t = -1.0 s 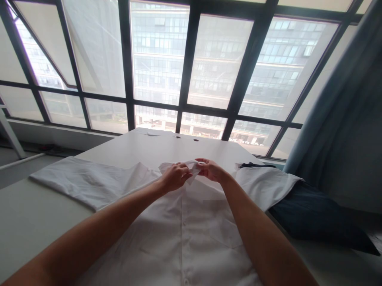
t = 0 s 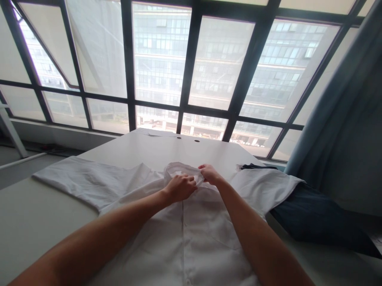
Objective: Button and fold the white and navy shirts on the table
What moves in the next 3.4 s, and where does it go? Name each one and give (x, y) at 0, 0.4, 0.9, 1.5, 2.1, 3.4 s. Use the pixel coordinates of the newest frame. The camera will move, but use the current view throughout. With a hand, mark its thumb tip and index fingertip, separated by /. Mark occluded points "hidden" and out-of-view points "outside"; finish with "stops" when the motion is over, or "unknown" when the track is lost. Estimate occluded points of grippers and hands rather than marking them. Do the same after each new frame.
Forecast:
left hand: (196, 186)/(192, 187) (187, 172)/(187, 172) (171, 169)/(173, 170) (175, 164)/(176, 163) (172, 171)/(172, 166) (152, 175)/(152, 168)

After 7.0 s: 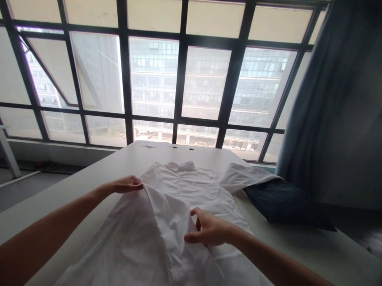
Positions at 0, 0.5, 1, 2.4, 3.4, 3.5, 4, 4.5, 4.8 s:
white button-up shirt: (176, 222) (173, 225) (178, 215) (182, 223) (177, 232) (178, 233) (177, 226) (174, 219) (170, 238)
left hand: (146, 188)/(134, 192) (153, 175)/(149, 171) (155, 163)/(152, 166) (179, 229)/(185, 209) (147, 188)/(148, 180) (146, 189)/(147, 181) (145, 191)/(144, 183) (145, 190)/(146, 184) (141, 178)/(148, 182)
right hand: (185, 240)/(189, 216) outside/(208, 261) (214, 280)/(208, 262) outside/(186, 234) unknown

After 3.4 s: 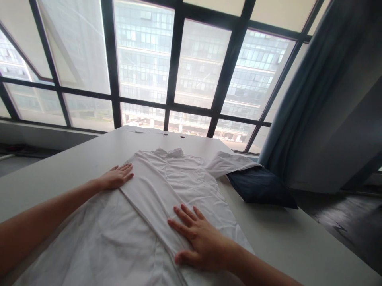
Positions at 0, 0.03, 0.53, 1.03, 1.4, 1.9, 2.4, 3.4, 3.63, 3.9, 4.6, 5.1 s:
white button-up shirt: (162, 213) (162, 214) (161, 207) (159, 202) (153, 218) (153, 224) (155, 223) (158, 206) (158, 213) (159, 216) (159, 208) (157, 198)
left hand: (133, 173)/(134, 166) (132, 174)/(133, 167) (130, 176)/(130, 169) (130, 175)/(132, 169) (124, 162)/(134, 167) (119, 202)/(133, 190) unknown

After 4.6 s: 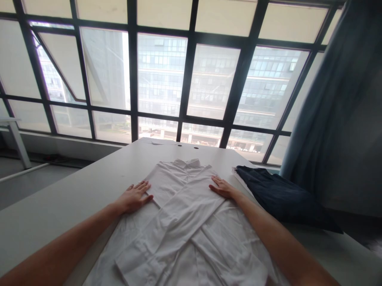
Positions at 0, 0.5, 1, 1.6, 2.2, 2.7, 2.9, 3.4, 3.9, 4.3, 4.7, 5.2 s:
white button-up shirt: (182, 221) (180, 210) (181, 212) (193, 221) (197, 221) (189, 235) (187, 232) (188, 234) (181, 242) (189, 217) (190, 214) (181, 213)
left hand: (153, 196)/(152, 186) (149, 184)/(147, 176) (139, 191)/(132, 187) (155, 203)/(152, 204) (180, 212)/(178, 208) (180, 251)/(185, 220) (179, 251)/(184, 220) outside/(191, 237) (203, 218)/(200, 220) (204, 184)/(201, 177) (204, 177)/(202, 173) (175, 176)/(173, 169)
right hand: (209, 186)/(212, 178) (211, 187)/(211, 181) (229, 198)/(232, 193) (238, 222)/(234, 215) (242, 225)/(235, 216) (208, 228)/(198, 213) (195, 245)/(188, 227) (187, 250)/(188, 221) outside/(172, 271) (178, 280)/(168, 261) (179, 282)/(169, 261) (180, 277)/(167, 258)

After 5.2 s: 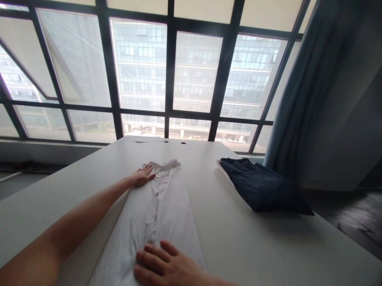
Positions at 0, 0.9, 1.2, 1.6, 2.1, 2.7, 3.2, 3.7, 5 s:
white button-up shirt: (158, 214) (160, 242) (158, 241) (155, 251) (164, 205) (164, 205) (159, 212) (160, 214) (167, 234)
left hand: (156, 175)/(154, 168) (122, 224)/(137, 212) (105, 283)/(142, 238) unknown
right hand: outside/(134, 270) (201, 214)/(188, 200) (198, 245)/(183, 224) (187, 230)/(187, 233) (186, 194)/(188, 198) (189, 196)/(193, 191) (196, 220)/(198, 204) (201, 231)/(198, 205) (191, 182)/(193, 175)

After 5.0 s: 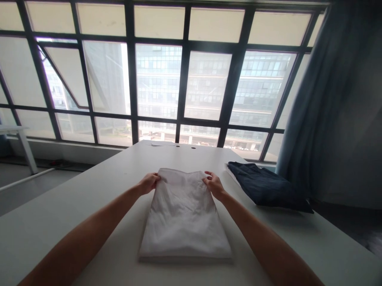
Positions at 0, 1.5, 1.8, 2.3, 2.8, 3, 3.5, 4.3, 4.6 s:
white button-up shirt: (184, 214) (188, 212) (195, 222) (196, 218) (210, 198) (216, 173) (265, 178) (261, 178) (261, 178)
left hand: (166, 179)/(166, 180) (183, 220)/(180, 204) (186, 212)/(186, 202) (171, 204)/(168, 194) (167, 201)/(168, 194) (168, 207)/(169, 200) (171, 205)/(170, 201) (178, 191)/(174, 183) (178, 191)/(174, 183)
right hand: (203, 177)/(205, 172) (201, 205)/(202, 194) (210, 195)/(212, 188) (216, 196)/(221, 198) (221, 169)/(224, 168) (229, 146)/(234, 147) (235, 172)/(240, 168) (184, 192)/(190, 185) (184, 192)/(190, 185)

